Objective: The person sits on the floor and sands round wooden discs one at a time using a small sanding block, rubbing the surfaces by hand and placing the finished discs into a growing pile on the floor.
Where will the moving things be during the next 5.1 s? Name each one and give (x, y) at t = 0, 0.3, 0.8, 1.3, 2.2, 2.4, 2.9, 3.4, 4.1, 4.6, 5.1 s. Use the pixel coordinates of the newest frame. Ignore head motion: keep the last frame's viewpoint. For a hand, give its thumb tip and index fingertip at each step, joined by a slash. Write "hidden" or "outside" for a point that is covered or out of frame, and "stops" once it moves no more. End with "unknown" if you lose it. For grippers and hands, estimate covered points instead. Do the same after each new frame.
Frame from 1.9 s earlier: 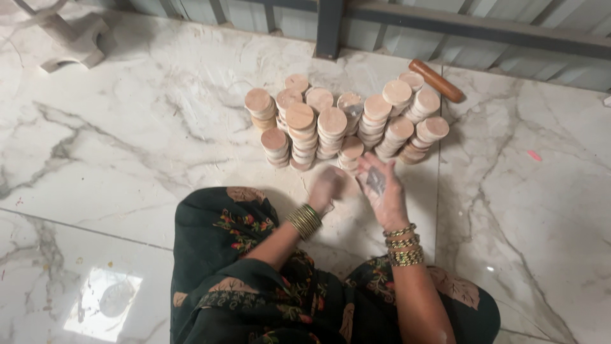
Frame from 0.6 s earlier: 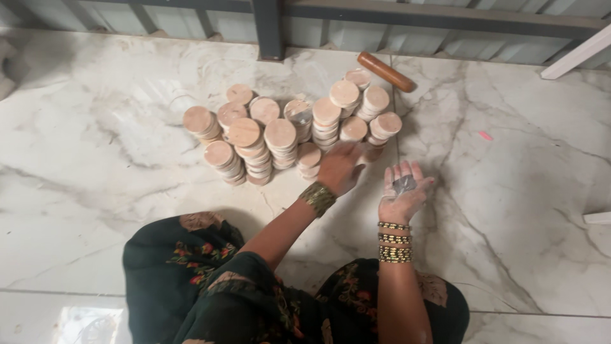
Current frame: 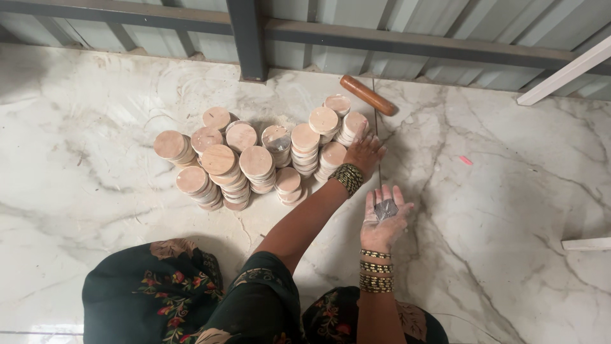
small grey sandpaper piece: (386, 209) (387, 209) (363, 189) hidden hidden hidden hidden hidden (350, 198) stops
round wooden disc: (360, 170) (356, 182) (349, 202) (299, 208) (292, 216) (293, 214) (296, 212) (280, 208) (187, 178) stops
left hand: (380, 158)/(384, 146) (374, 161)/(380, 151) (363, 204)/(352, 191) (311, 196)/(309, 193) (299, 199)/(303, 200) (303, 202)/(306, 205) (312, 202)/(301, 188) (299, 188)/(292, 183) (197, 173)/(184, 160) (159, 143)/(163, 139) (162, 137)/(168, 131)
right hand: (414, 206)/(396, 187) (415, 204)/(397, 186) (375, 176)/(361, 168) (312, 190)/(302, 181) (311, 195)/(299, 184) (311, 197)/(303, 183) (326, 190)/(309, 182) (304, 209)/(302, 186) (366, 187)/(354, 172) stops

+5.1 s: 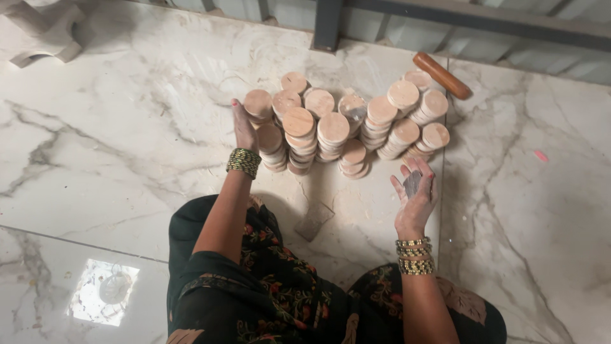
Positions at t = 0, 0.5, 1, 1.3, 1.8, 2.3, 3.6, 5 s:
small grey sandpaper piece: (411, 183) (404, 188) (411, 192) (419, 193) hidden hidden hidden (358, 169)
round wooden disc: (435, 136) (435, 136) (435, 136) (434, 150) (431, 174) (342, 168) (353, 186) (349, 184)
left hand: (234, 99)/(236, 95) (346, 161)/(341, 139) (422, 162)/(437, 144) (439, 152)/(449, 136) (424, 187)/(423, 163) (341, 156)/(342, 155) (357, 177)/(359, 178) (360, 180)/(355, 171)
right hand: (432, 171)/(419, 159) (424, 173)/(412, 163) (433, 184)/(422, 171) (443, 187)/(431, 173) (444, 184)/(434, 173) (355, 175)/(353, 156) (370, 161)/(352, 154) (368, 154)/(351, 150)

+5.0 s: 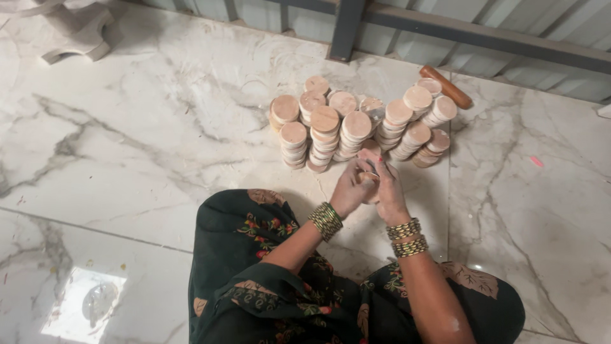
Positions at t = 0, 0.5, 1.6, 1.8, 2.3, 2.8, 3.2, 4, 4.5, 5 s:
small grey sandpaper piece: (371, 168) (374, 171) hidden hidden hidden hidden (378, 189) hidden hidden (373, 180)
round wooden disc: (368, 179) (357, 174) (292, 136) (294, 135) stops
round wooden disc: (438, 140) (438, 140) (438, 140) (438, 140) (445, 145) (426, 159) (362, 178) (374, 176) (377, 186) (381, 196)
left hand: (373, 179)/(368, 170) (338, 162)/(344, 158) (291, 149)/(279, 142) (291, 152)/(279, 141) (287, 150)/(270, 138) (319, 159)/(316, 145) (362, 171)/(355, 161) (359, 165)/(359, 168) (365, 171)/(366, 172) (369, 189)/(365, 179)
right hand: (382, 154)/(364, 151) (392, 154)/(371, 148) (411, 174)/(420, 168) (428, 161)/(444, 151) (433, 157)/(451, 149) (411, 171)/(424, 156) (362, 196)/(361, 173) (377, 174)/(367, 161) (384, 174)/(375, 161) (384, 171)/(368, 164)

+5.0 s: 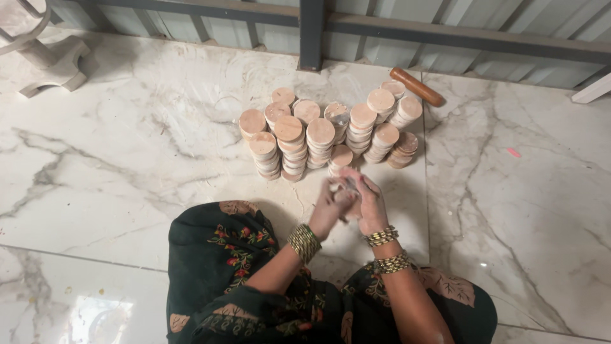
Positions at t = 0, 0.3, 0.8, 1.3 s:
small grey sandpaper piece: (350, 184) (357, 185) (367, 187) (376, 188)
round wooden disc: (346, 200) (330, 190) (307, 175) (286, 162)
left hand: (347, 194)/(343, 184) (333, 175)/(335, 180) (339, 175)/(340, 182) (276, 157)/(275, 151)
right hand: (359, 175)/(345, 169) (338, 185)/(337, 170) (353, 177)/(340, 165) (393, 170)/(371, 164)

